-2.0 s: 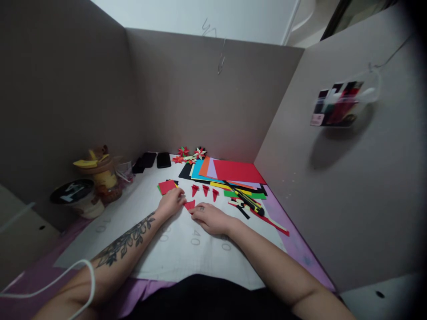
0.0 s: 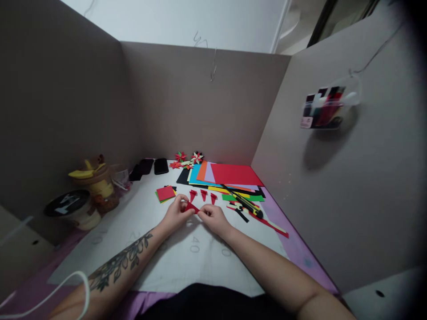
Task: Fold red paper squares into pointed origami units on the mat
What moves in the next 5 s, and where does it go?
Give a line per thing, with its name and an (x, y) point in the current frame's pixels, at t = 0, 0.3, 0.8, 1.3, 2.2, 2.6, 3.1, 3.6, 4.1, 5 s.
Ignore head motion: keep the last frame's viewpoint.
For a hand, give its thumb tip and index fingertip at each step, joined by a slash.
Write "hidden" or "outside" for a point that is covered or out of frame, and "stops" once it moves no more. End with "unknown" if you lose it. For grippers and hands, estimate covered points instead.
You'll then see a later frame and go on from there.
left hand: (194, 209)/(190, 203) (187, 203)/(184, 199) (190, 213)/(192, 216) (190, 210)/(189, 205) (199, 215)/(195, 203) (198, 215)/(195, 203) (195, 210)/(192, 204) (193, 211)/(194, 205) (195, 210)/(194, 206) (194, 207)/(190, 199)
right hand: (199, 212)/(201, 218) (206, 206)/(206, 212) (200, 215)/(198, 211) (200, 213)/(199, 215) (201, 214)/(201, 208) (201, 213)/(201, 205) (202, 212)/(198, 211) (201, 210)/(198, 212) (199, 211)/(200, 209) (197, 213)/(197, 215)

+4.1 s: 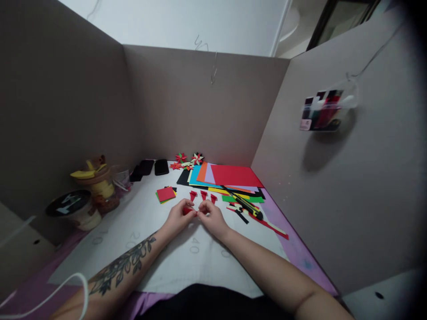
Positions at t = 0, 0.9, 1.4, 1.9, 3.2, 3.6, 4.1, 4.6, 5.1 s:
folded red origami paper: (189, 211) (190, 210) (202, 205) (201, 210) (203, 206) (201, 204) stops

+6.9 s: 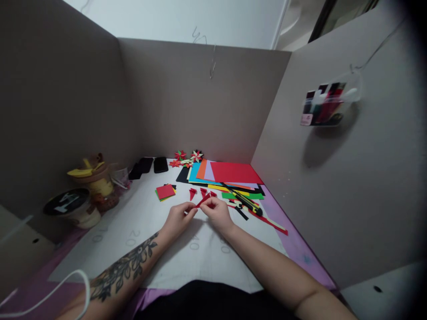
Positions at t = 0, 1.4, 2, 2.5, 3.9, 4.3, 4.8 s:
folded red origami paper: (202, 202) (203, 202) (210, 197) (201, 201) (200, 203) (200, 204) (205, 205)
right hand: (202, 206)/(202, 208) (201, 207)/(207, 197) (205, 202)/(212, 193) (201, 205)/(207, 196) (200, 206)/(199, 204) (200, 206)/(201, 205) (200, 207)/(205, 196)

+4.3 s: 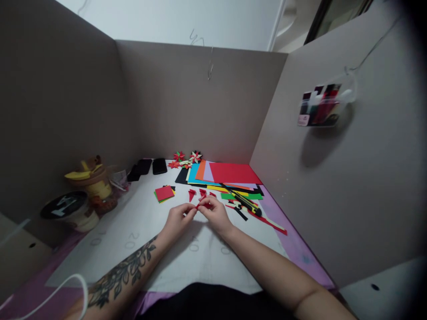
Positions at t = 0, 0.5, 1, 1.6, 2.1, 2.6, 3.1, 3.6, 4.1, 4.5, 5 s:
folded red origami paper: (200, 205) (205, 206) (202, 208) (202, 200) (196, 204) (195, 212) (191, 207) (195, 210) (198, 207) (198, 204) (199, 204)
left hand: (196, 209)/(198, 212) (195, 211)/(197, 215) (194, 211)/(193, 215) (198, 209)/(196, 214) (191, 203)/(187, 199) (197, 211)/(192, 205) (191, 204)/(185, 202) (192, 206)/(191, 204) (189, 212)/(195, 206) (195, 210)/(195, 209) (196, 208)/(191, 209)
right hand: (200, 207)/(201, 206) (200, 208)/(205, 197) (211, 195)/(218, 189) (198, 206)/(202, 208) (201, 207)/(202, 207) (202, 210)/(202, 214) (202, 207)/(203, 205) (205, 208)/(198, 204) (203, 208)/(201, 207) (203, 206)/(202, 205) (203, 203)/(208, 202)

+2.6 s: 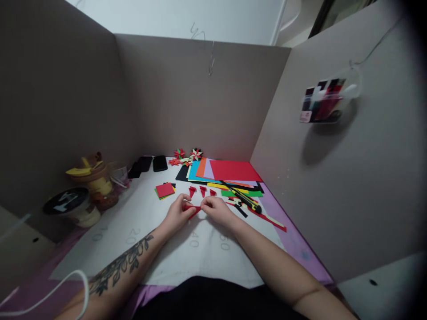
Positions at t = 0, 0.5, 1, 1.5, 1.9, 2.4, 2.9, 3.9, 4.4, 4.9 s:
folded red origami paper: (195, 209) (191, 204) (195, 207) (198, 204) (198, 201) (199, 201) (197, 210) (194, 202) (197, 206) (200, 205)
left hand: (197, 208)/(192, 202) (191, 201)/(185, 199) (192, 203)/(191, 201) (189, 209)/(195, 203) (195, 207)/(195, 206) (196, 205)/(191, 206) (199, 213)/(196, 202) (191, 200)/(191, 199) (193, 206)/(197, 204) (193, 205)/(195, 206)
right hand: (202, 208)/(202, 211) (202, 204)/(204, 203) (205, 205)/(198, 202) (203, 205)/(201, 204) (203, 203)/(202, 202) (203, 200)/(208, 200) (201, 205)/(205, 202) (202, 208)/(198, 200) (205, 205)/(198, 200) (206, 195)/(203, 202)

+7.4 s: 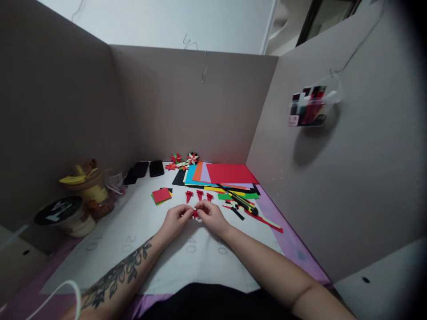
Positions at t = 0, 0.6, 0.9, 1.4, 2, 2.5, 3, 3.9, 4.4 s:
left hand: (193, 210)/(195, 214) (192, 211)/(193, 215) (193, 213)/(193, 213) (195, 221)/(194, 206) (188, 208)/(187, 213) (193, 213)/(192, 217) (186, 205)/(184, 198) (190, 207)/(191, 212) (167, 195)/(168, 197)

